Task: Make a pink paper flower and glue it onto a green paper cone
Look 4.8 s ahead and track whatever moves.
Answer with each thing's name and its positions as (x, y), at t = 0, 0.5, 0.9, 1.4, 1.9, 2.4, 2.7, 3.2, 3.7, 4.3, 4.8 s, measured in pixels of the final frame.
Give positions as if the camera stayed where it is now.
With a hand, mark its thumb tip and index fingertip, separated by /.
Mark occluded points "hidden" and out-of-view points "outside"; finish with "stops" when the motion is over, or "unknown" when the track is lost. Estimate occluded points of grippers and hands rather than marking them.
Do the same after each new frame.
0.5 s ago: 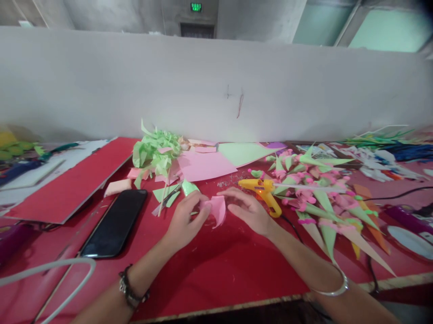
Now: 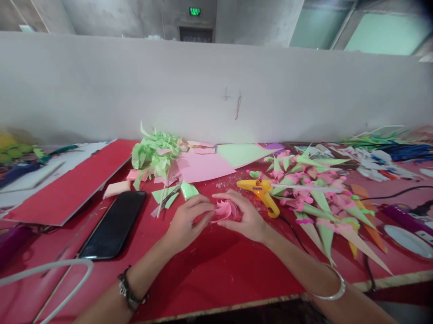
pink paper flower: (225, 211) (225, 213) (221, 214) (209, 212) (211, 213) (215, 206) (216, 206) (223, 201) (218, 201) (217, 203) (214, 207)
left hand: (212, 212)/(217, 213) (226, 227)/(221, 196) (226, 223)/(220, 191) (211, 209)/(210, 183) (210, 214)/(216, 190) (216, 218)/(217, 189) (220, 223)/(219, 193) (210, 206)/(219, 196) (205, 201)/(210, 194) (206, 204)/(208, 190) (219, 215)/(220, 194)
right hand: (218, 223)/(214, 198) (216, 219)/(218, 210) (219, 216)/(219, 205) (209, 232)/(207, 197) (211, 231)/(210, 199) (214, 218)/(216, 199) (214, 218)/(215, 197) (218, 216)/(216, 202) (228, 205)/(220, 200) (221, 209)/(216, 202) (217, 212)/(215, 207)

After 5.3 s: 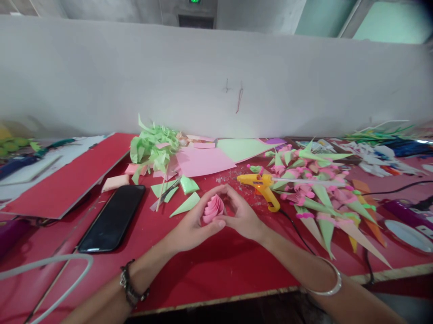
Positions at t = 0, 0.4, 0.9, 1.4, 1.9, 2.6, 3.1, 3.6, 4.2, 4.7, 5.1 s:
pink paper flower: (214, 209) (208, 211) (214, 211) (214, 197) (213, 199) (215, 201) (216, 200) (213, 199) (213, 200) (217, 196) (219, 196)
left hand: (223, 220)/(223, 187) (221, 218)/(221, 187) (218, 225)/(219, 187) (214, 202)/(217, 189) (214, 202)/(218, 192) (221, 213)/(222, 196) (221, 213)/(215, 199) (207, 205)/(212, 195) (208, 205)/(213, 205) (218, 205)/(214, 190) (221, 216)/(215, 187)
right hand: (212, 218)/(214, 198) (217, 214)/(211, 198) (211, 220)/(211, 210) (222, 201)/(217, 194) (218, 209)/(212, 195) (223, 201)/(214, 195) (223, 197)/(214, 192) (214, 217)/(209, 194) (218, 207)/(209, 195) (221, 199)/(217, 189) (224, 196)/(222, 184)

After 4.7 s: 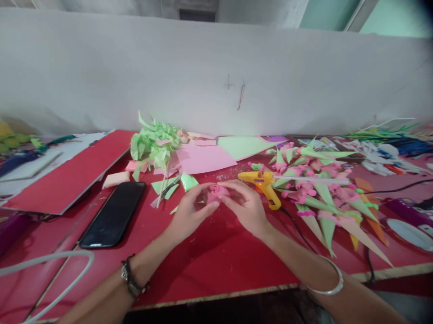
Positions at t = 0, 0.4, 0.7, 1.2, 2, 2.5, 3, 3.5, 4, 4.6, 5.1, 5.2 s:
pink paper flower: (218, 193) (220, 193) (218, 195) (216, 204) (213, 210) (216, 206) (220, 201) (220, 197) (222, 202) stops
left hand: (218, 202)/(215, 187) (221, 213)/(216, 184) (218, 205)/(215, 188) (220, 216)/(212, 200) (218, 218)/(220, 196) (214, 212)/(220, 191) (217, 210)/(224, 192) (214, 202)/(217, 199) (213, 198)/(217, 206) (216, 200)/(221, 203) (219, 204)/(217, 198) (217, 202)/(216, 198)
right hand: (222, 196)/(217, 186) (224, 193)/(223, 181) (223, 196)/(221, 185) (221, 203)/(216, 196) (219, 207)/(216, 205) (216, 212)/(213, 201) (219, 205)/(218, 203) (219, 205)/(216, 192) (219, 208)/(209, 197) (218, 209)/(213, 200) stops

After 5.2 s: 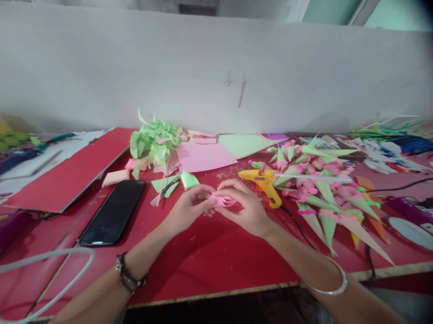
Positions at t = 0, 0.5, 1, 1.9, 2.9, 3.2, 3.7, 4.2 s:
pink paper flower: (223, 201) (222, 201) (226, 195) hidden (227, 193) (228, 192) (234, 188) (227, 193)
green paper cone: (191, 192) (191, 192) (191, 192) (195, 195) (190, 187) (191, 183) (204, 192) (209, 197)
left hand: (217, 200)/(216, 196) (218, 201)/(212, 200) (167, 164)/(174, 168) (193, 203)/(188, 202) (186, 193)/(184, 183) (188, 189)/(185, 181) (203, 200)/(200, 198) (206, 205)/(206, 200)

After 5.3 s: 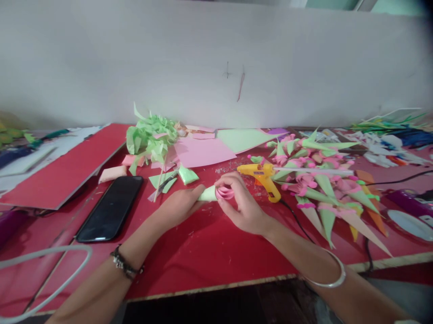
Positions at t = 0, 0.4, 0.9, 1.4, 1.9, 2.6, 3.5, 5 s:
pink paper flower: (225, 192) (227, 192) (225, 200) (221, 183) (222, 184) (207, 167) (201, 163) (201, 162)
green paper cone: (208, 194) (210, 197) (209, 199) (212, 196) (212, 197) (201, 184) (198, 180) (200, 179)
left hand: (204, 201)/(203, 199) (211, 205)/(211, 205) (213, 206)/(214, 206) (216, 207)/(214, 212) (218, 207)/(213, 214) (208, 190)/(204, 200) (205, 187)/(200, 196) (209, 188)/(206, 198)
right hand: (221, 198)/(215, 188) (223, 208)/(225, 167) (214, 209)/(209, 177) (213, 206)/(211, 176) (217, 198)/(211, 174) (219, 193)/(216, 193) (218, 193)/(214, 195) (219, 188)/(221, 196)

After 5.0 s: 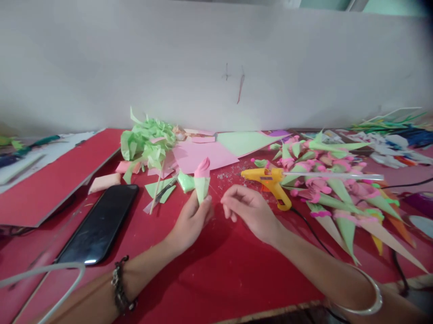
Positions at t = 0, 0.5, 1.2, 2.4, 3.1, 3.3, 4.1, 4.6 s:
pink paper flower: (203, 168) (188, 164) (207, 174) (203, 172) stops
green paper cone: (202, 187) (187, 184) (204, 193) (201, 190) stops
left hand: (212, 198)/(209, 209) (198, 190)/(194, 206) (214, 202)/(206, 218) (210, 198)/(203, 220) (208, 196)/(203, 217) (209, 197)/(202, 219) (207, 196)/(207, 217) (208, 196)/(205, 222)
right hand: (224, 198)/(227, 208) (227, 196)/(234, 219) (220, 214)/(212, 185) (239, 200)/(215, 182) (230, 204)/(225, 196) (226, 204)/(229, 206) (229, 209)/(215, 199) (225, 208)/(217, 205)

